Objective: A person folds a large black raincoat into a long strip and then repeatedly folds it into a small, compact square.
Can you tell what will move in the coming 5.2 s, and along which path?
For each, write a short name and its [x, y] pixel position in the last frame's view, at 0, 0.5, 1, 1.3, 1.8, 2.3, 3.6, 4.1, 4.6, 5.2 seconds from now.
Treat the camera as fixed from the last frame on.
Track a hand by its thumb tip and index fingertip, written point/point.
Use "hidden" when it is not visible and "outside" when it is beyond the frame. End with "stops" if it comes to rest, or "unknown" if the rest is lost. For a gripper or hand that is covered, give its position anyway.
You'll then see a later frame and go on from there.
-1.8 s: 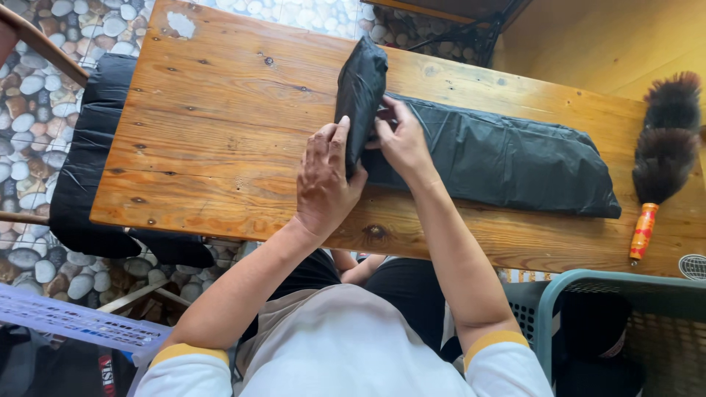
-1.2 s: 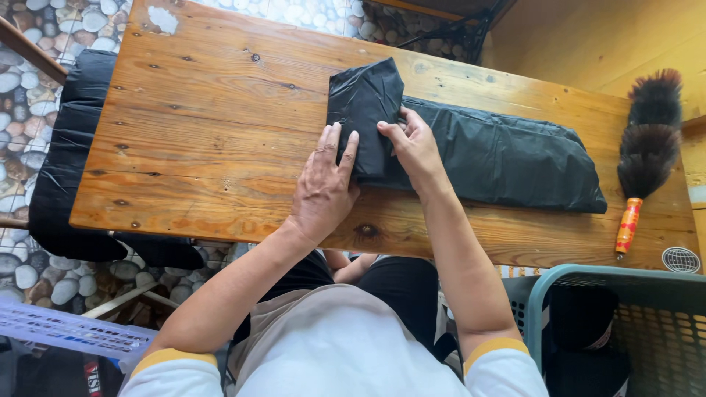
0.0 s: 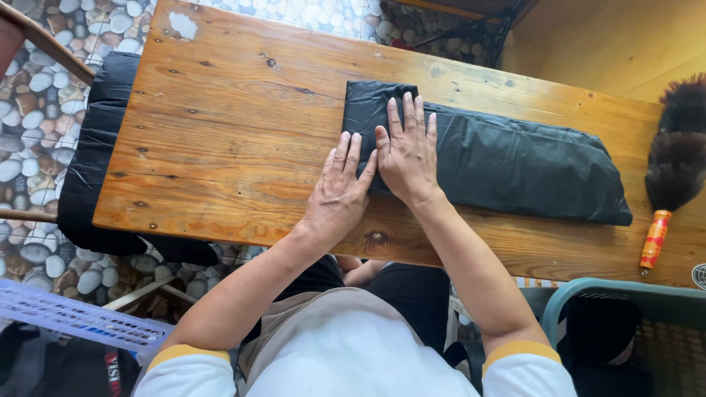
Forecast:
black raincoat: [474, 158] [480, 157] [476, 149] [477, 153] [476, 160] [475, 159] [462, 150] [464, 156] stops
left hand: [362, 195]/[375, 155] [409, 148]/[398, 105] [405, 150]/[396, 109] [407, 151]/[397, 104] [401, 145]/[397, 111] [364, 110]/[336, 92] [354, 105]/[329, 92] [376, 138]/[371, 108] stops
right hand: [376, 128]/[390, 102] [376, 135]/[385, 106] [379, 137]/[387, 110] [377, 139]/[384, 108] [404, 133]/[407, 120] [394, 137]/[399, 124] [375, 139]/[383, 110] [379, 136]/[384, 111] [420, 122]/[415, 116] [397, 132]/[408, 106]

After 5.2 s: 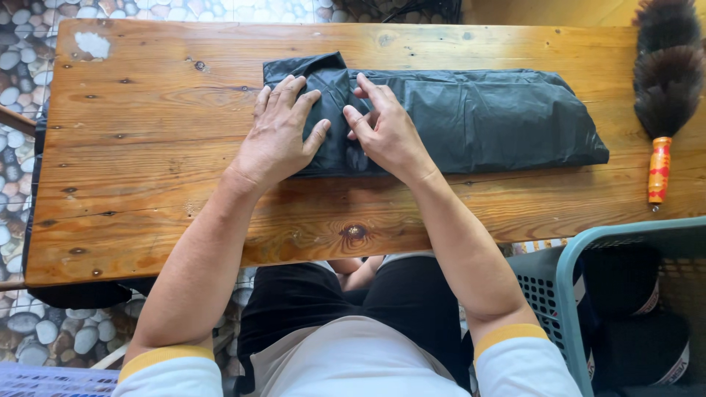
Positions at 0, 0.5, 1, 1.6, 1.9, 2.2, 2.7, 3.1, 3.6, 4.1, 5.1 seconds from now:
black raincoat: [428, 121] [429, 120] [430, 120] [422, 125] [422, 124] [421, 120] [420, 123] [426, 117] [427, 114] [362, 118] [362, 114]
left hand: [328, 122]/[318, 95] [327, 123]/[316, 86] [331, 126]/[336, 92] [330, 125]/[334, 95] [333, 126]/[336, 97] [333, 125]/[336, 96] [333, 125]/[336, 96] [333, 125]/[336, 96] [334, 124]/[336, 95] [337, 128]/[337, 100] [329, 153]/[317, 83]
right hand: [349, 110]/[356, 79] [347, 106]/[347, 82] [350, 101]/[345, 87] [479, 118]/[486, 100] [540, 151]/[556, 137] [536, 155]/[556, 150] [550, 155]/[537, 158] [510, 133]/[513, 143] [472, 127]/[497, 133] [454, 163]/[440, 123] [373, 170]/[364, 116]

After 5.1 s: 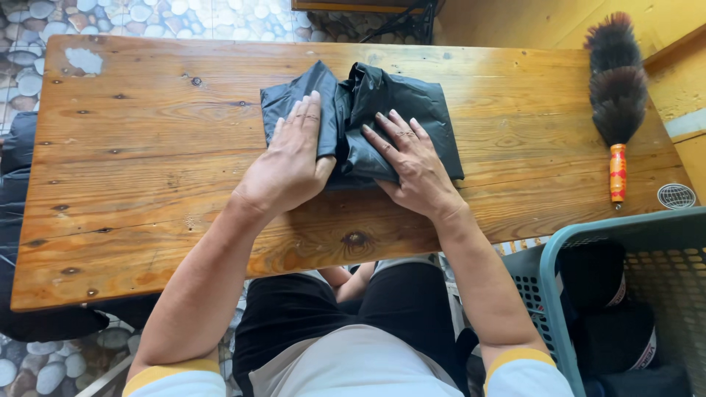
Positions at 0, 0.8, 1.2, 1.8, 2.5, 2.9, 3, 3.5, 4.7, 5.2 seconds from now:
left hand: [330, 163]/[317, 98] [332, 165]/[321, 96] [340, 181]/[337, 111] [339, 182]/[339, 119] [350, 170]/[341, 119] [348, 172]/[337, 118] [347, 172]/[337, 118] [344, 169]/[330, 113] [342, 179]/[335, 124] [368, 159]/[337, 130]
right hand: [370, 179]/[361, 128] [340, 144]/[330, 116] [344, 149]/[332, 129] [350, 137]/[347, 112] [399, 107]/[410, 86] [434, 185]/[458, 135] [436, 185]/[458, 134] [443, 167]/[447, 128] [435, 171]/[420, 139] [435, 170]/[436, 128]

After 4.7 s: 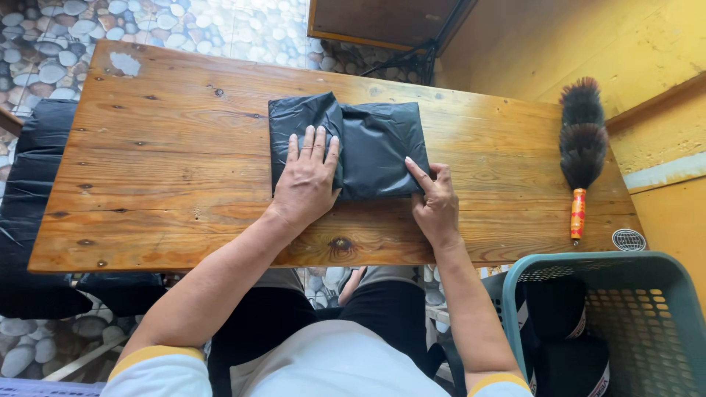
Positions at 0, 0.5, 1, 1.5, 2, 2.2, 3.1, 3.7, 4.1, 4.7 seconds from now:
black raincoat: [350, 149] [351, 149] [347, 148] [347, 151] [348, 149] [348, 149] [349, 152] [331, 140] [313, 136] [307, 139]
left hand: [336, 189]/[336, 140] [360, 173]/[336, 146] [345, 164]/[336, 148] [345, 166]/[338, 147] [344, 164]/[335, 137] [341, 143]/[330, 141] [341, 152]/[340, 123] [341, 152]/[337, 123] [309, 127]/[321, 98] [300, 108]/[265, 110]
right hand: [418, 191]/[408, 161] [418, 191]/[423, 154] [376, 155]/[387, 124] [352, 156]/[362, 127] [353, 157]/[363, 128] [353, 157]/[364, 129] [415, 159]/[426, 151] [337, 183]/[372, 132] [329, 190]/[321, 136] [322, 201]/[296, 154]

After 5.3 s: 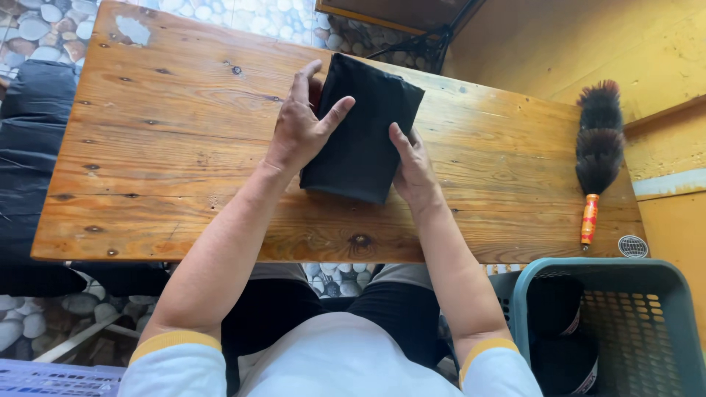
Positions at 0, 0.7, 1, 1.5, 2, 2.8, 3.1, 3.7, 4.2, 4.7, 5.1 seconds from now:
black raincoat: [361, 129] [387, 122] [380, 124] [366, 167] [365, 164] [376, 170] [372, 149] [366, 140] [359, 106] [369, 82] [378, 79]
feather duster with orange handle: [598, 160] [598, 160] [598, 160] [598, 160] [598, 160] [598, 160] [598, 160] [581, 144] [405, 148] [443, 128] [470, 150]
left hand: [352, 102]/[327, 71] [366, 106]/[343, 126] [363, 106]/[335, 125] [379, 103]/[357, 127] [356, 105]/[336, 129] [382, 134]/[347, 147] [371, 107]/[339, 131] [361, 99]/[330, 127] [340, 78]/[321, 103] [335, 62]/[321, 97] [334, 59]/[338, 91]
right hand: [394, 124]/[387, 113] [407, 114]/[415, 121] [406, 120]/[413, 112] [374, 108]/[378, 110] [377, 103]/[382, 127] [410, 102]/[401, 114] [566, 154]/[605, 153] [575, 176]/[584, 181] [438, 229]/[440, 192] [454, 217]/[460, 188] [458, 217]/[452, 208]

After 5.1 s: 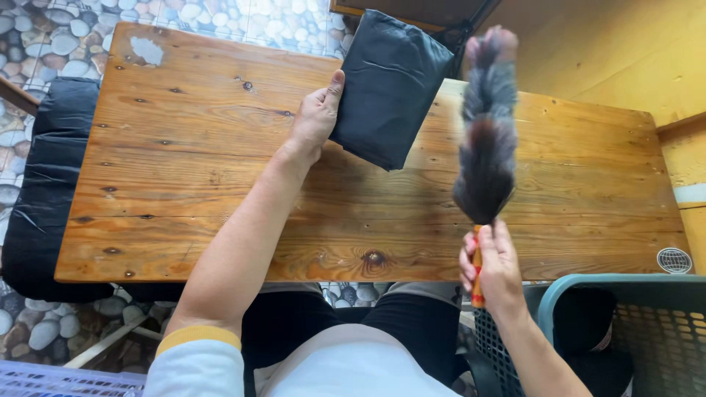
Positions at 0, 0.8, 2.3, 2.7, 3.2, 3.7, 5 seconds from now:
black raincoat: [387, 90] [387, 104] [411, 96] [398, 116] [403, 147] [372, 180] [383, 173]
feather duster with orange handle: [485, 163] [426, 161] [513, 157] [565, 149] [630, 151] [631, 166] [631, 166]
left hand: [340, 73]/[345, 104] [350, 81]/[340, 101] [360, 81]/[359, 102] [360, 89]/[355, 111] [385, 116]/[368, 139] [382, 139]/[350, 153] [371, 166]/[339, 129]
right hand: [473, 234]/[467, 224] [456, 262]/[460, 228] [497, 254]/[491, 230] [567, 209]/[571, 192] [617, 198]/[634, 188] [387, 151]/[390, 114] [357, 131]/[364, 139]

